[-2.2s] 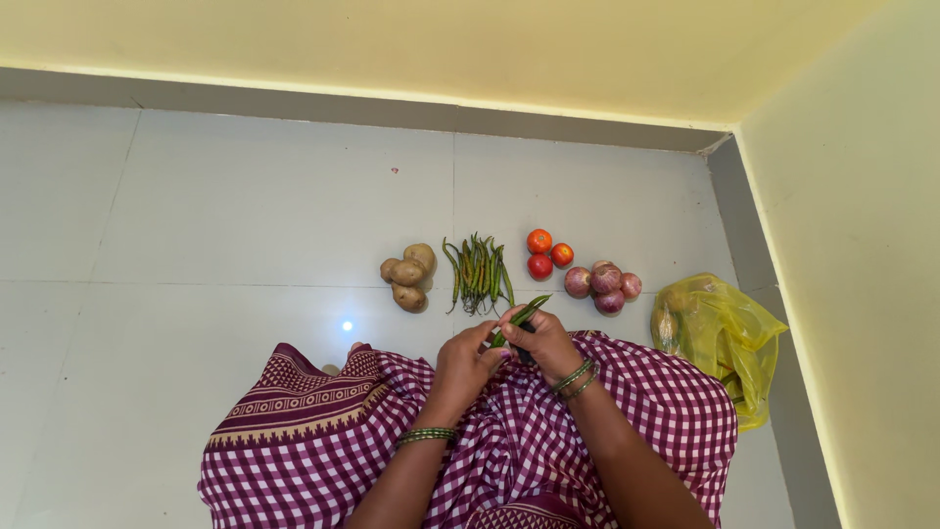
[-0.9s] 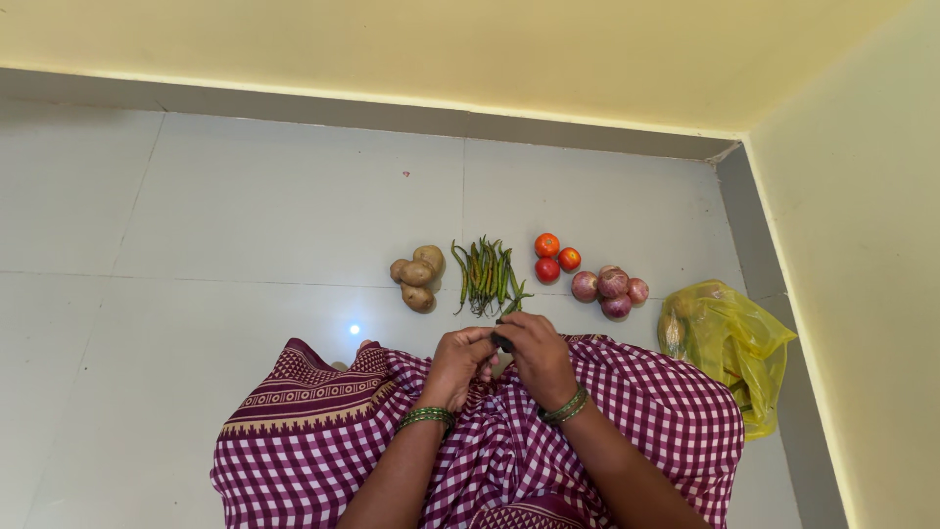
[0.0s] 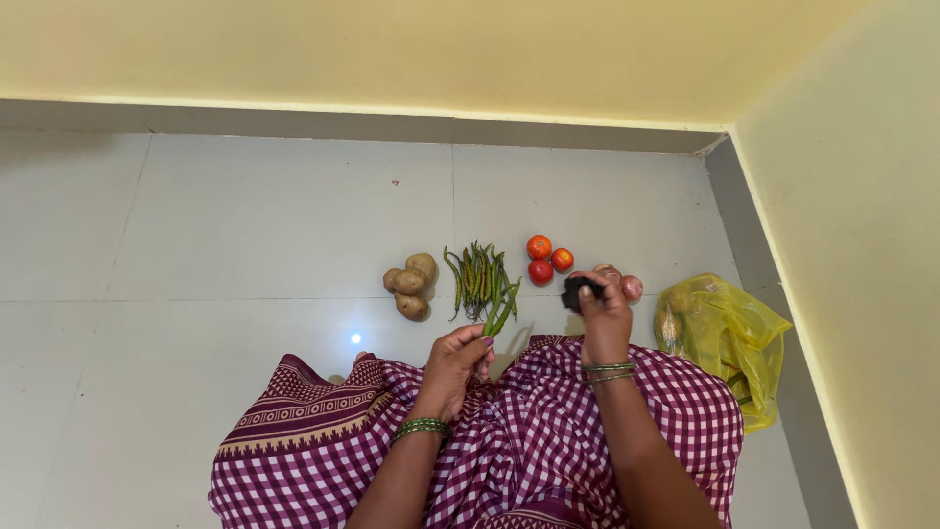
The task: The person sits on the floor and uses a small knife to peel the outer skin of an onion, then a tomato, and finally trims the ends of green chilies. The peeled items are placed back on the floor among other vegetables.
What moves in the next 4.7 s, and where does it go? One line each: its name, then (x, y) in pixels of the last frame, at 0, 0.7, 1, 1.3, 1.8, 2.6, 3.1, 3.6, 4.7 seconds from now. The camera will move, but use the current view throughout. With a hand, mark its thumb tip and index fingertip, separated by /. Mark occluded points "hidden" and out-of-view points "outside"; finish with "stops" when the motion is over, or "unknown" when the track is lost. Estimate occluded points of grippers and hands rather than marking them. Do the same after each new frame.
small bunch of green chilies: (501, 312) (518, 320) (520, 319) (504, 311) (512, 325) (512, 307) (501, 302) (506, 310) (506, 315)
small black cloth: (579, 292) (533, 327) (537, 318) (581, 297) (535, 309) (558, 300) (570, 295) (501, 320) (590, 276)
left hand: (490, 340)/(498, 333) (499, 343)/(497, 332) (501, 343)/(496, 352) (492, 339)/(493, 345) (499, 344)/(495, 347) (491, 340)/(489, 338) (485, 332)/(488, 339) (488, 336)/(493, 339) (490, 342)/(486, 350)
right hand: (576, 290)/(575, 276) (523, 319)/(521, 310) (531, 309)/(531, 299) (565, 290)/(585, 279) (523, 314)/(533, 295) (512, 338)/(503, 322) (578, 289)/(583, 277) (500, 336)/(494, 309) (588, 281)/(592, 270)

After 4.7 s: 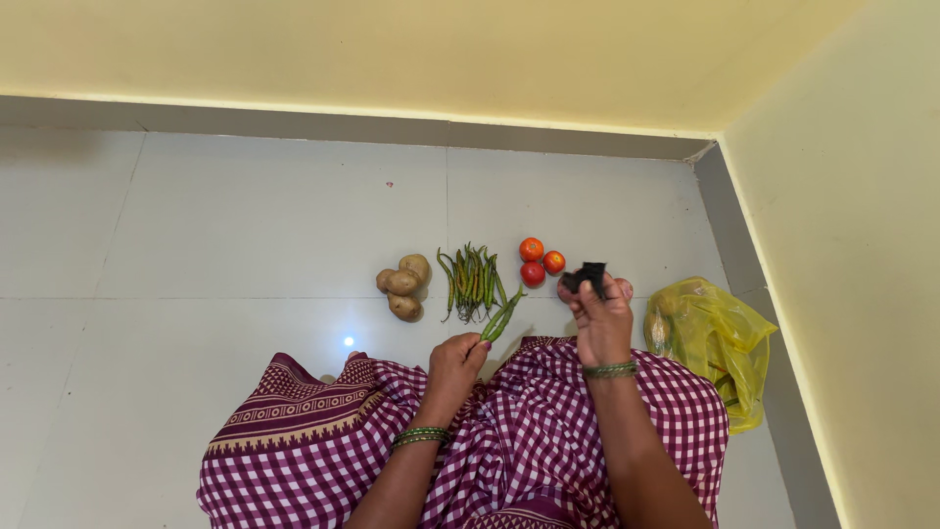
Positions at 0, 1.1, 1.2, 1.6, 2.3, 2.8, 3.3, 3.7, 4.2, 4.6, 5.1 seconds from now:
small black cloth: (585, 279) (507, 321) (495, 330) (546, 294) (549, 296) (511, 326) (509, 332) (527, 312) (503, 319) (480, 324) (477, 321)
left hand: (485, 344)/(482, 352) (491, 347)/(485, 351) (488, 347)/(483, 349) (484, 340)/(482, 339) (480, 337)/(491, 341) (483, 332)/(495, 341) (495, 348)/(490, 318) (497, 349)/(495, 329) stops
right hand: (582, 284)/(586, 273) (518, 324)/(510, 307) (503, 333)/(495, 317) (554, 297)/(556, 277) (550, 296)/(551, 282) (512, 319)/(505, 310) (502, 323)/(496, 319) (531, 296)/(524, 298) (491, 332)/(486, 316) (497, 342)/(482, 325) (486, 342)/(476, 327)

